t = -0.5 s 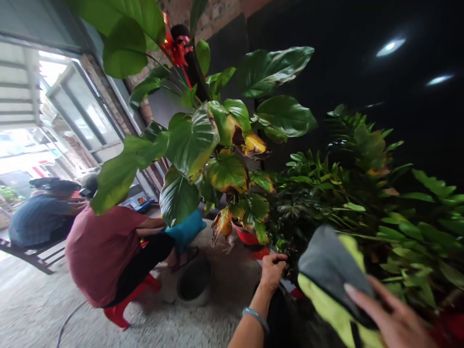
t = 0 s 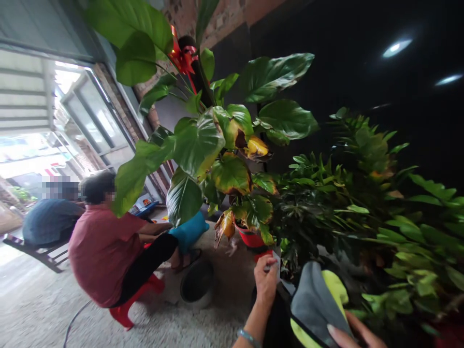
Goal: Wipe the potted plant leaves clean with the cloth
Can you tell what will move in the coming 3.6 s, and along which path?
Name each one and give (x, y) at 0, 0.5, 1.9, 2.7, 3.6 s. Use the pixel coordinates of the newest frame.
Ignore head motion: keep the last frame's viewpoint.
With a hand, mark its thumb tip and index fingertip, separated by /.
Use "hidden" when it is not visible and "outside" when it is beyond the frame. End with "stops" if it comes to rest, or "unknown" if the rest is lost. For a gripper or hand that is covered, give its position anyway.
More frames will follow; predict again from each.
grey and yellow-green cloth: (321, 287) (308, 292) (275, 271) (261, 225) (293, 251)
left hand: (280, 265)/(279, 264) (322, 342)/(310, 291) (273, 279)/(271, 269) (274, 239)/(263, 233) (297, 268)/(284, 240)

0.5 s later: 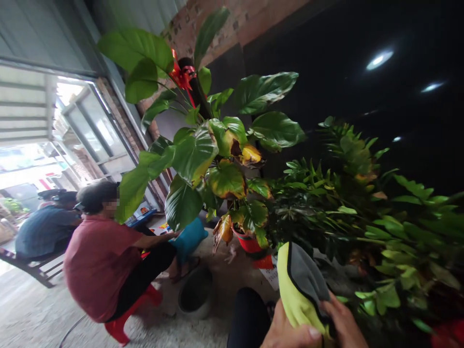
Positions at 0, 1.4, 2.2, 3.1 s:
grey and yellow-green cloth: (303, 292) (272, 273) (257, 228) (287, 251)
left hand: (314, 336)/(305, 291) (270, 280)/(268, 272) (269, 241)/(259, 236) (290, 266)/(279, 242)
right hand: (318, 300)/(311, 300) (338, 257)/(338, 254) (342, 261)/(333, 258) (354, 258)/(337, 258)

